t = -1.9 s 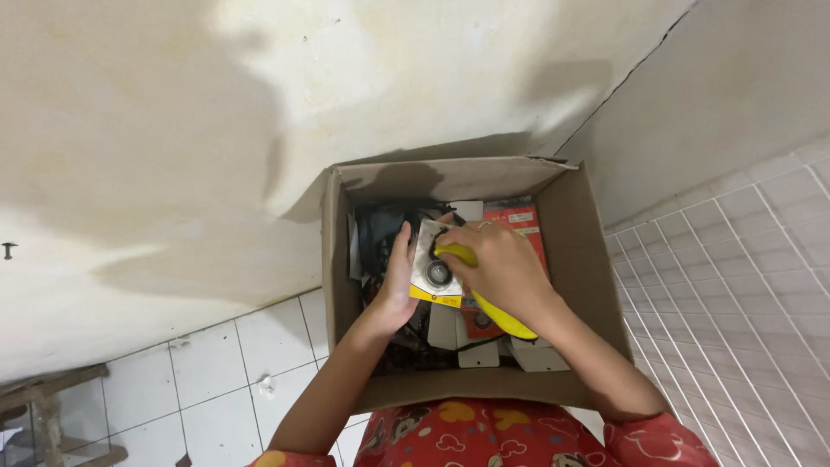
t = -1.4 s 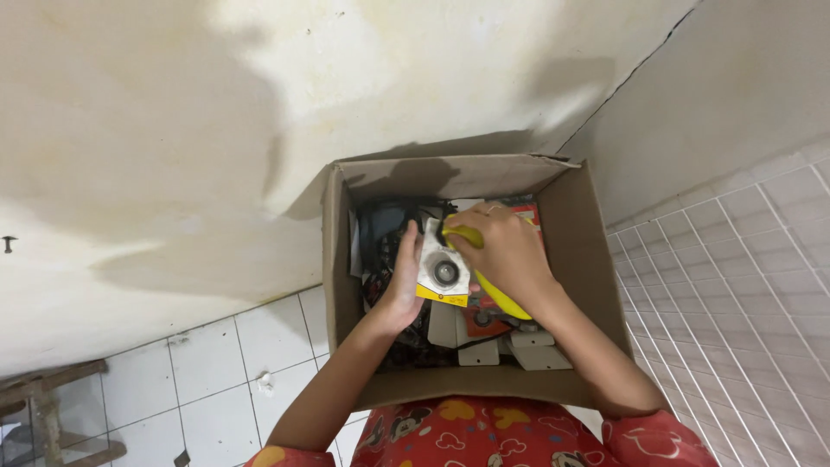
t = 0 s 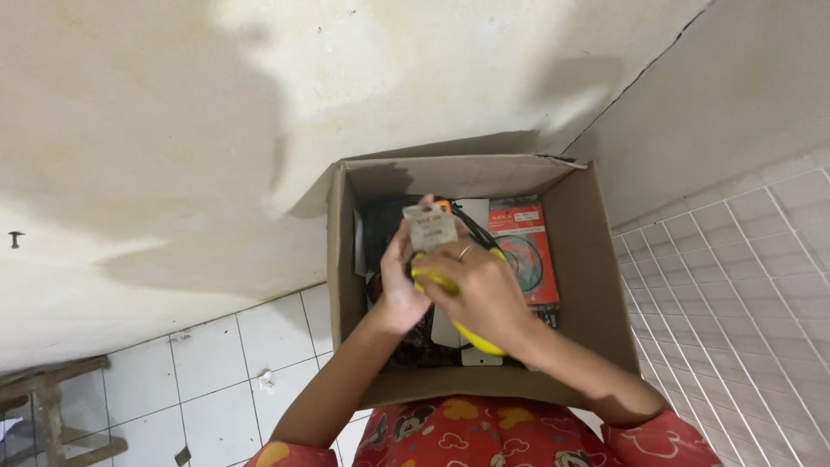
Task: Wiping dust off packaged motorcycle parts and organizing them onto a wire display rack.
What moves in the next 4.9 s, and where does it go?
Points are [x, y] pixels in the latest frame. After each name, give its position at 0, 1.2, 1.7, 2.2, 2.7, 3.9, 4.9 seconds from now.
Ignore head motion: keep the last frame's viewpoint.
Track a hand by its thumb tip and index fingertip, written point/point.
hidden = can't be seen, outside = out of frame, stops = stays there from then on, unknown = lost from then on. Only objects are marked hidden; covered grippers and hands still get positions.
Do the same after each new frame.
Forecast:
white and yellow carded bearing pack: [432, 239] [429, 254] [444, 257] [441, 262] [449, 260] [456, 258] [427, 241]
yellow and black cleaning cloth: [459, 311] [455, 285] [474, 274] [475, 287] [486, 264] [480, 264] [478, 241]
left hand: [399, 220]/[424, 196] [387, 220]/[433, 205] [413, 229]/[444, 216] [421, 219]/[450, 201] [416, 222]/[468, 223] [469, 261]/[466, 266] [406, 220]/[427, 220]
right hand: [423, 277]/[424, 269] [421, 260]/[409, 251] [454, 225]/[445, 217] [442, 247]/[438, 239] [467, 218]/[460, 204] [479, 209]/[470, 223] [450, 237]/[445, 226]

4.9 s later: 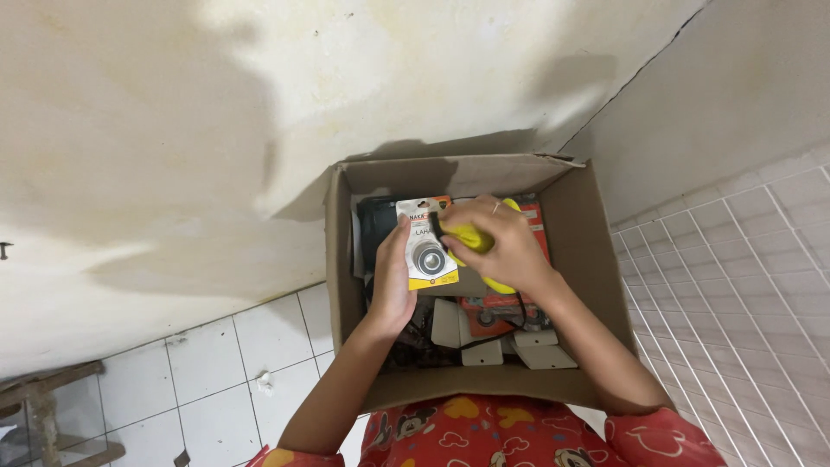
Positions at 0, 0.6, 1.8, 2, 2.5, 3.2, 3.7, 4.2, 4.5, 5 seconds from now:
white and yellow carded bearing pack: [425, 243] [406, 236] [425, 244] [418, 241] [413, 232] [413, 231] [413, 237] [426, 247] [441, 256] [451, 264]
yellow and black cleaning cloth: [477, 243] [453, 255] [477, 242] [474, 244] [458, 269] [458, 274] [466, 259] [470, 253] [478, 238] [480, 234]
left hand: [404, 221]/[425, 221] [377, 216]/[400, 214] [398, 222]/[419, 224] [389, 218]/[410, 216] [381, 215]/[409, 201] [378, 219]/[419, 204] [376, 217]/[417, 201] [397, 219]/[427, 200] [416, 225]/[447, 226] [435, 227]/[458, 237]
right hand: [449, 239]/[444, 228] [427, 243]/[418, 215] [451, 240]/[447, 237] [449, 245]/[444, 240] [415, 280]/[415, 279] [415, 274]/[413, 275] [439, 247]/[437, 249] [447, 247]/[446, 245] [452, 230]/[450, 227] [453, 223]/[453, 220]

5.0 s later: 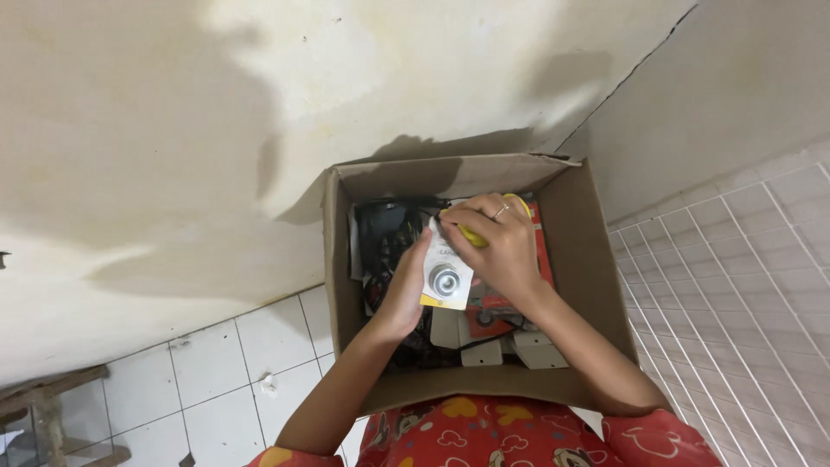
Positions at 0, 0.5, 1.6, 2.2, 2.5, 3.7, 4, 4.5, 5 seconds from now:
white and yellow carded bearing pack: [446, 265] [406, 244] [378, 245] [370, 245] [382, 245] [408, 259] [406, 260] [432, 274] [430, 235]
yellow and black cleaning cloth: [475, 235] [466, 268] [444, 271] [422, 295] [416, 299] [445, 247] [436, 258] [448, 244] [478, 239]
left hand: [429, 228]/[453, 238] [383, 222]/[380, 208] [342, 240]/[356, 192] [315, 237]/[347, 196] [331, 233]/[365, 194] [363, 236]/[400, 201] [364, 239]/[405, 203] [398, 233]/[441, 215] [387, 217]/[423, 188]
right hand: [447, 224]/[447, 221] [433, 242]/[433, 238] [417, 258]/[415, 257] [395, 288]/[393, 287] [387, 295]/[388, 293] [423, 236]/[424, 233] [413, 247]/[410, 243] [420, 229]/[420, 224] [465, 235]/[463, 226]

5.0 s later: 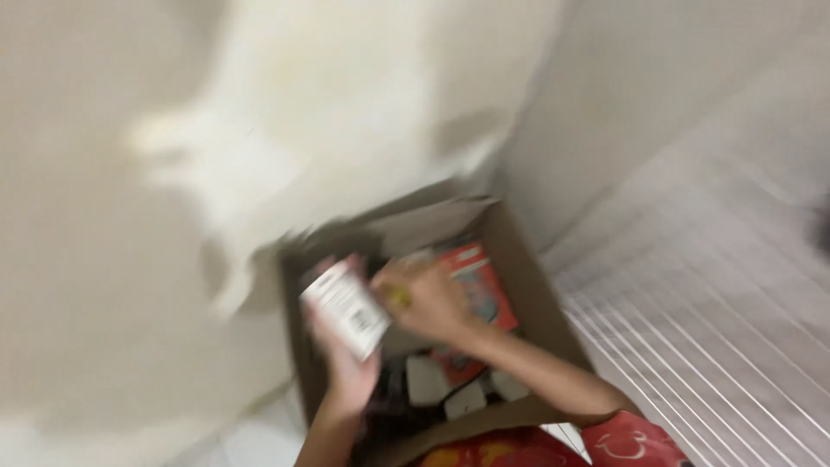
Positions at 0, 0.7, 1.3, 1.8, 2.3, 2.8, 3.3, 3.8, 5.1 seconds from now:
white and yellow carded bearing pack: [348, 309] [541, 292] outside outside outside outside outside outside hidden
yellow and black cleaning cloth: [397, 296] [607, 352] outside outside outside outside outside [735, 427] [434, 305]
left hand: [309, 306]/[336, 268] [482, 312]/[461, 251] outside outside outside outside outside [748, 362]/[769, 356] [358, 323]/[355, 317]
right hand: [385, 296]/[380, 289] [584, 340]/[581, 329] outside outside outside outside outside [807, 407]/[745, 374] [393, 350]/[399, 343]

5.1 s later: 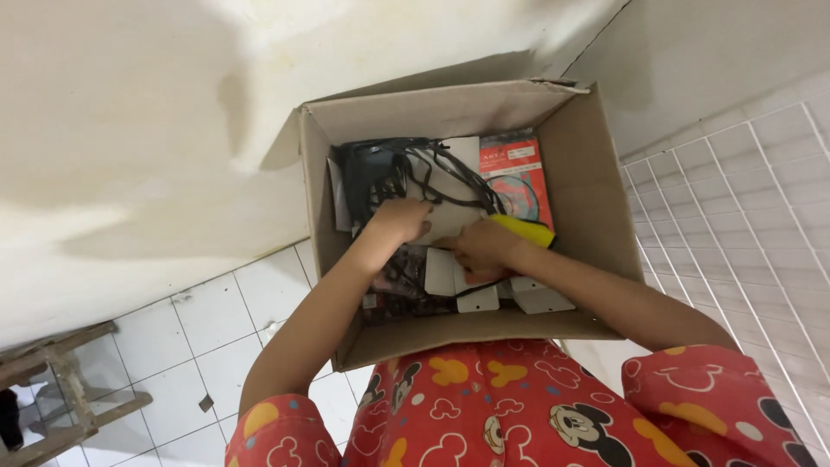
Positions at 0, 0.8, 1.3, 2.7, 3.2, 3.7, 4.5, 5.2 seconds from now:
yellow and black cleaning cloth: [521, 232] [565, 190] [526, 231] [521, 218] [531, 198] [533, 206] [518, 166] [523, 191]
red and black packaged motorcycle part: hidden [483, 233] [478, 156] [499, 197] [492, 208] [483, 181] [453, 190] [467, 183]
left hand: [429, 222]/[424, 212] [460, 184]/[468, 182] [466, 179]/[482, 132] [473, 163]/[518, 174] [483, 170]/[515, 190] [454, 145]/[487, 159] [431, 157]/[470, 167] [481, 170]/[476, 161]
right hand: [462, 264]/[467, 257] [516, 233]/[523, 234] [540, 188]/[549, 183] [500, 185]/[493, 174] [492, 212]/[494, 214] [478, 233]/[466, 237] [468, 224]/[439, 192] [521, 198]/[523, 168]

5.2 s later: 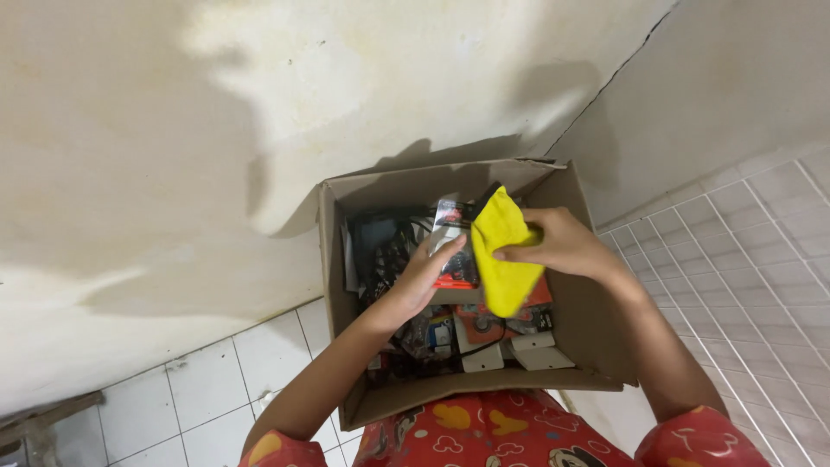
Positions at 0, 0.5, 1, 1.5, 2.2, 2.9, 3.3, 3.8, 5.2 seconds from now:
yellow and black cleaning cloth: [503, 253] [469, 237] [469, 235] [466, 245] [467, 236] [461, 232] [475, 215] [451, 246] [440, 248]
red and black packaged motorcycle part: [454, 246] [457, 265] [455, 263] [450, 263] [455, 270] [453, 263] [453, 247] [436, 253] [424, 228]
left hand: [465, 235]/[461, 227] [443, 227]/[471, 232] [425, 216]/[471, 227] [417, 216]/[461, 231] [420, 219]/[471, 233] [419, 213]/[468, 222] [422, 215]/[456, 217] [409, 215]/[441, 216] [381, 200]/[434, 190]
right hand: [501, 259]/[502, 234] [473, 247]/[462, 219] [481, 226]/[464, 201] [471, 242]/[455, 222] [471, 243]/[466, 220] [463, 236]/[458, 219] [469, 228]/[490, 190] [457, 261]/[445, 235] [443, 264]/[447, 261]

